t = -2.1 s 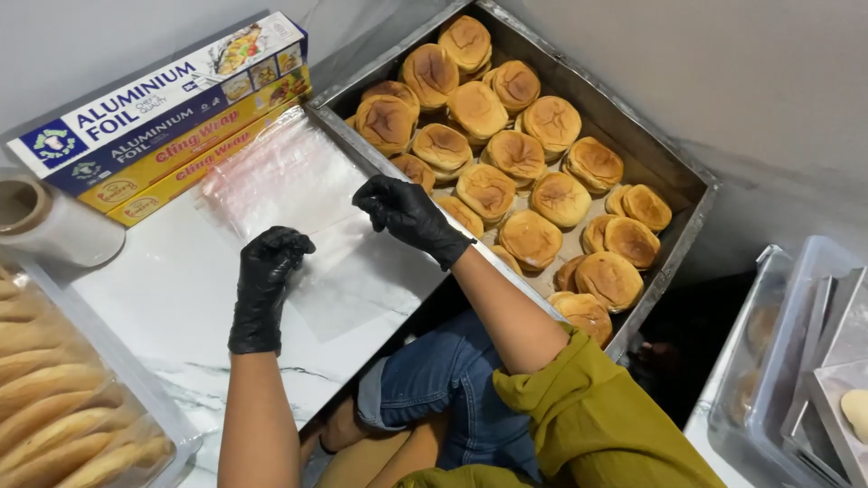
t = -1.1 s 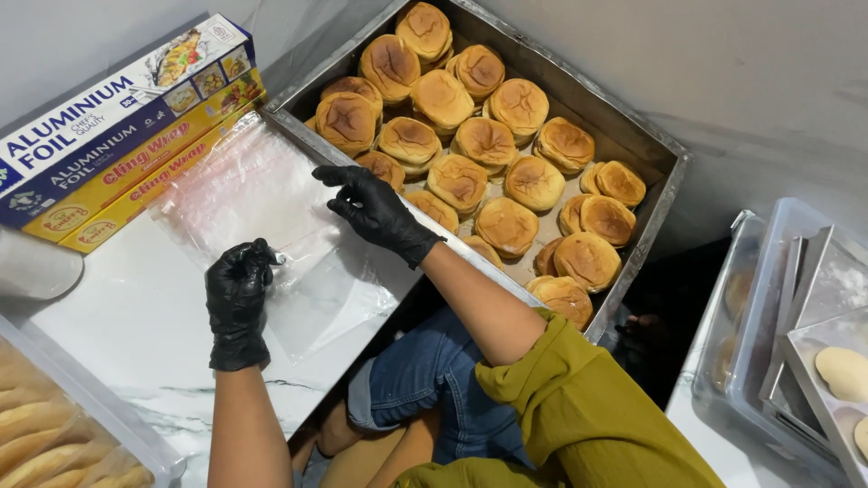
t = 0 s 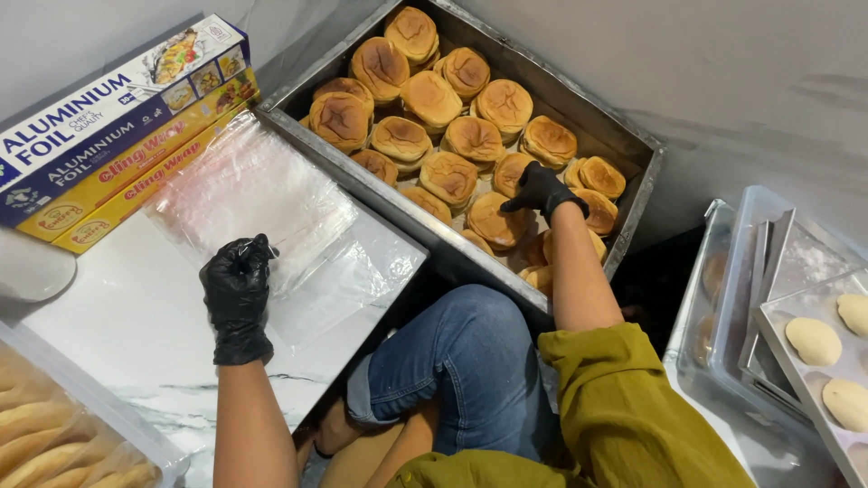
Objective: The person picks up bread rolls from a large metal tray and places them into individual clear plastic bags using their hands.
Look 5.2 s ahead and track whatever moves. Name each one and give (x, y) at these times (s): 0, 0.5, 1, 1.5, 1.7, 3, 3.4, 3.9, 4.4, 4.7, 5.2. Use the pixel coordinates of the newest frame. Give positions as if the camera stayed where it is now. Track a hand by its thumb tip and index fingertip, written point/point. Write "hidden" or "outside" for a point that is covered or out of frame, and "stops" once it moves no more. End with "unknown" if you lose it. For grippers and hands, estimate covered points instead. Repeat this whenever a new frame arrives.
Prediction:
golden bread roll: (498, 217) (496, 202) (493, 190) (515, 153) (520, 165) (222, 228) (227, 223) (237, 216) (242, 219) (235, 219) (240, 228)
left hand: (268, 238)/(268, 246) (237, 239)/(234, 213) (244, 247)/(267, 238) (254, 254)/(266, 233) (254, 254)/(275, 241) (296, 223)/(299, 239) (298, 223)/(302, 234) (304, 229)/(306, 239) (303, 228)/(304, 237) (302, 226)/(304, 238) (315, 231)/(310, 234)
right hand: (502, 208)/(524, 185) (499, 205)/(506, 186) (502, 204)/(512, 183) (532, 165)/(537, 150) (539, 165)/(538, 155) (283, 191)/(277, 144) (289, 210)/(274, 154) (302, 190)/(288, 158) (297, 216)/(283, 159) (298, 209)/(282, 161) (297, 221)/(285, 162)

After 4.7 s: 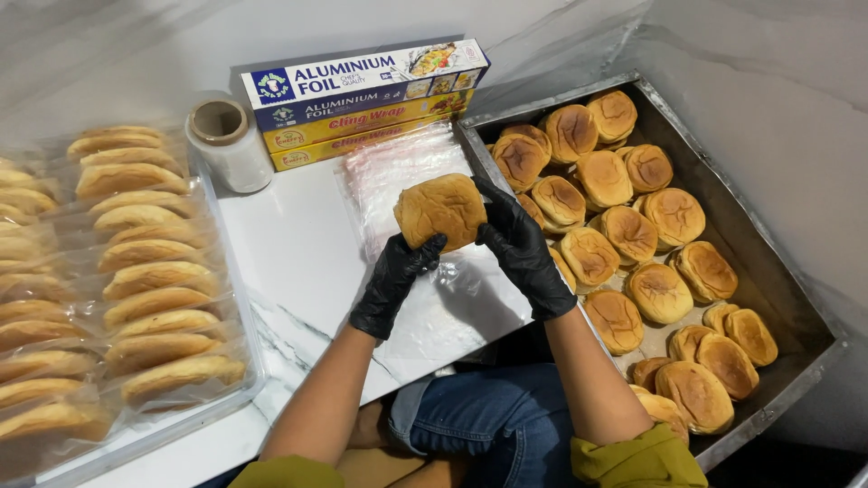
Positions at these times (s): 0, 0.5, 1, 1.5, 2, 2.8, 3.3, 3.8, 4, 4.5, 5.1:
golden bread roll: (441, 211) (449, 220) (460, 232) (458, 226) (442, 216) (444, 218) (451, 222) (529, 183) (534, 186) (482, 226) (477, 233)
clear plastic bag: (454, 304) (454, 304) (454, 304) (454, 304) (454, 304) (454, 304) (454, 304) (454, 304) (449, 295) (474, 295) (471, 295)
left hand: (449, 237)/(442, 247) (466, 248)/(457, 248) (471, 262)/(458, 250) (458, 250)/(446, 259) (443, 240)/(435, 248) (458, 235)/(445, 239) (459, 245)/(447, 248) (446, 257)/(439, 205) (446, 268)/(445, 223) (456, 281)/(454, 264) (452, 266)/(445, 253)
right hand: (469, 223)/(478, 178) (459, 232)/(478, 180) (496, 206)/(483, 185) (516, 200)/(491, 178) (458, 246)/(475, 179) (467, 237)/(483, 179) (469, 223)/(482, 173) (535, 181)/(552, 164) (547, 180)/(562, 161) (494, 213)/(498, 186) (463, 269)/(474, 204)

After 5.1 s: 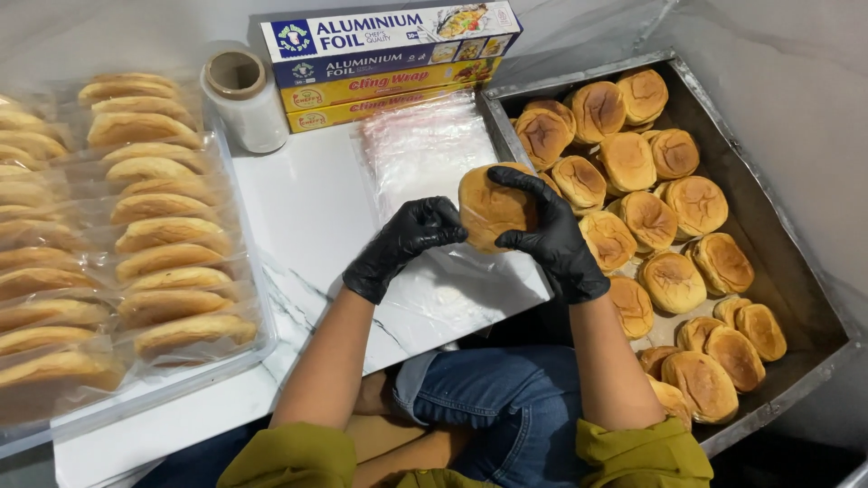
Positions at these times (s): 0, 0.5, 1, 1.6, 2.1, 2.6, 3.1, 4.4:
golden bread roll: (498, 207) (496, 228) (499, 208) (497, 209) (498, 203) (493, 209) (494, 220) (484, 236)
clear plastic bag: (484, 271) (483, 269) (480, 264) (474, 263) (476, 251) (484, 254) (487, 254) (479, 256)
left hand: (469, 239)/(462, 226) (469, 227)/(454, 221) (461, 220)/(454, 221) (459, 216)/(458, 214) (445, 200)/(450, 185) (467, 233)/(472, 224) (465, 218)/(477, 222) (484, 225)/(478, 176)
right hand: (481, 244)/(496, 177) (485, 225)/(482, 192) (495, 229)/(504, 178) (506, 221)/(506, 187) (493, 229)/(504, 196) (502, 208)/(506, 170) (500, 206)/(492, 170) (489, 215)/(491, 177)

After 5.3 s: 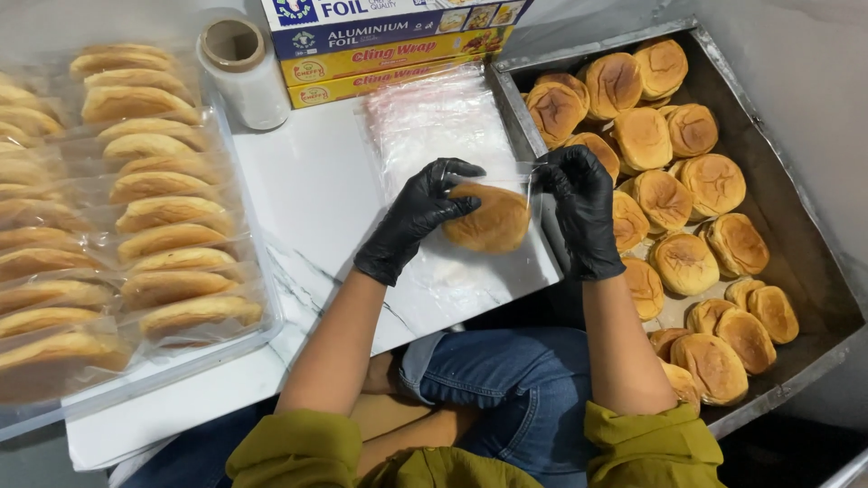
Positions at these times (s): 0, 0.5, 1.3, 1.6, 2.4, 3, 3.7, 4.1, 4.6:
golden bread roll: (487, 218) (470, 234) (486, 166) (491, 181) (497, 203) (497, 205) (477, 198) (470, 208) (451, 188)
clear plastic bag: (486, 221) (471, 222) (503, 145) (506, 159) (508, 201) (510, 202) (492, 191) (489, 197) (467, 169)
left hand: (479, 202)/(473, 166) (465, 196)/(463, 163) (494, 183)/(485, 164) (491, 191)/(487, 167) (492, 193)/(490, 164) (506, 217)/(504, 184) (474, 193)/(472, 175) (477, 181)/(489, 173) (445, 163)/(447, 121)
right hand: (541, 163)/(544, 161) (510, 183)/(524, 153) (523, 158)/(551, 136) (570, 152)/(602, 119) (527, 206)/(527, 176) (557, 187)/(542, 160) (532, 170)/(534, 170) (509, 191)/(521, 185) (615, 156)/(595, 133)

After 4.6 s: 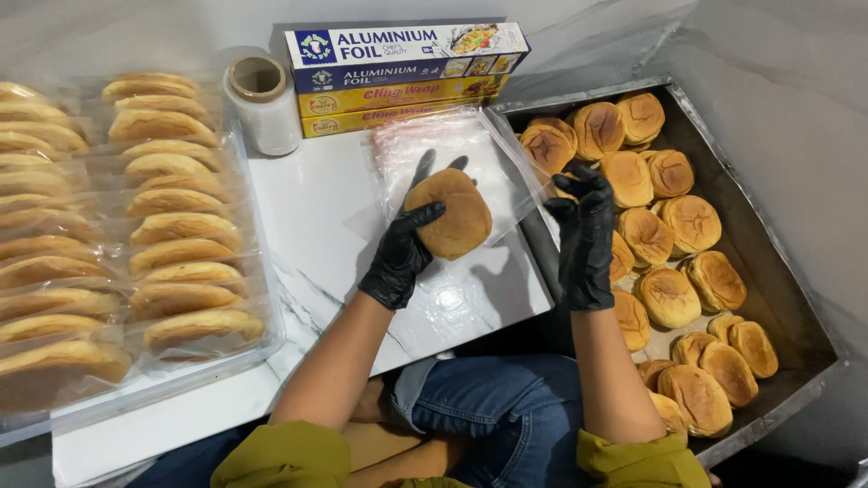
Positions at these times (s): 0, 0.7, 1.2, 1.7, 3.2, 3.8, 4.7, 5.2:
golden bread roll: (449, 213) (491, 227) (502, 223) (482, 232) (478, 224) (481, 203) (479, 209) (483, 222)
clear plastic bag: (464, 197) (495, 202) (507, 202) (489, 218) (485, 208) (480, 202) (481, 198) (483, 209)
left hand: (445, 189)/(447, 153) (458, 187)/(469, 168) (478, 206)/(483, 180) (478, 201)/(481, 184) (446, 187)/(468, 176) (453, 200)/(453, 191) (450, 178)/(451, 178) (443, 182)/(433, 158)
right hand: (599, 190)/(581, 170) (553, 191)/(552, 191) (568, 181)/(561, 187) (564, 186)/(575, 181) (525, 189)/(523, 183) (528, 188)/(524, 187) (541, 189)/(538, 191) (545, 188)/(554, 182)

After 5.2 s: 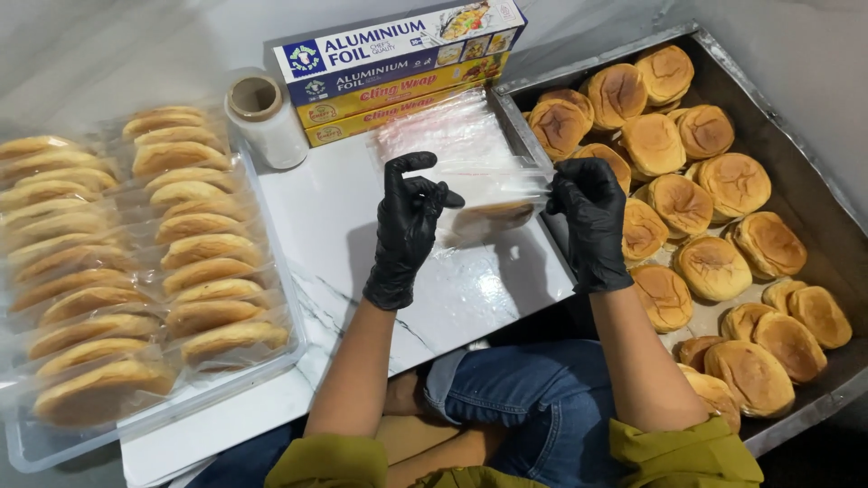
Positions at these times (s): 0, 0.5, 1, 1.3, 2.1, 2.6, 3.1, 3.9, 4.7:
golden bread roll: (492, 218) (483, 226) (507, 232) (494, 232) (498, 240) (489, 242) (487, 228) (504, 213) (480, 187)
clear plastic bag: (491, 205) (480, 216) (492, 220) (489, 216) (494, 227) (489, 234) (484, 223) (502, 207) (478, 190)
left hand: (445, 184)/(432, 161) (421, 184)/(438, 179) (451, 191)/(425, 161) (442, 189)/(442, 169) (469, 220)/(463, 196) (455, 211)/(453, 205) (451, 196)/(446, 196) (499, 210)/(477, 201) (467, 180)/(452, 149)
right hand: (556, 175)/(565, 167) (523, 206)/(526, 181) (532, 199)/(530, 180) (536, 188)/(539, 156) (543, 197)/(533, 179) (526, 213)/(520, 196) (529, 193)/(526, 192) (549, 176)/(543, 182) (490, 209)/(503, 183)

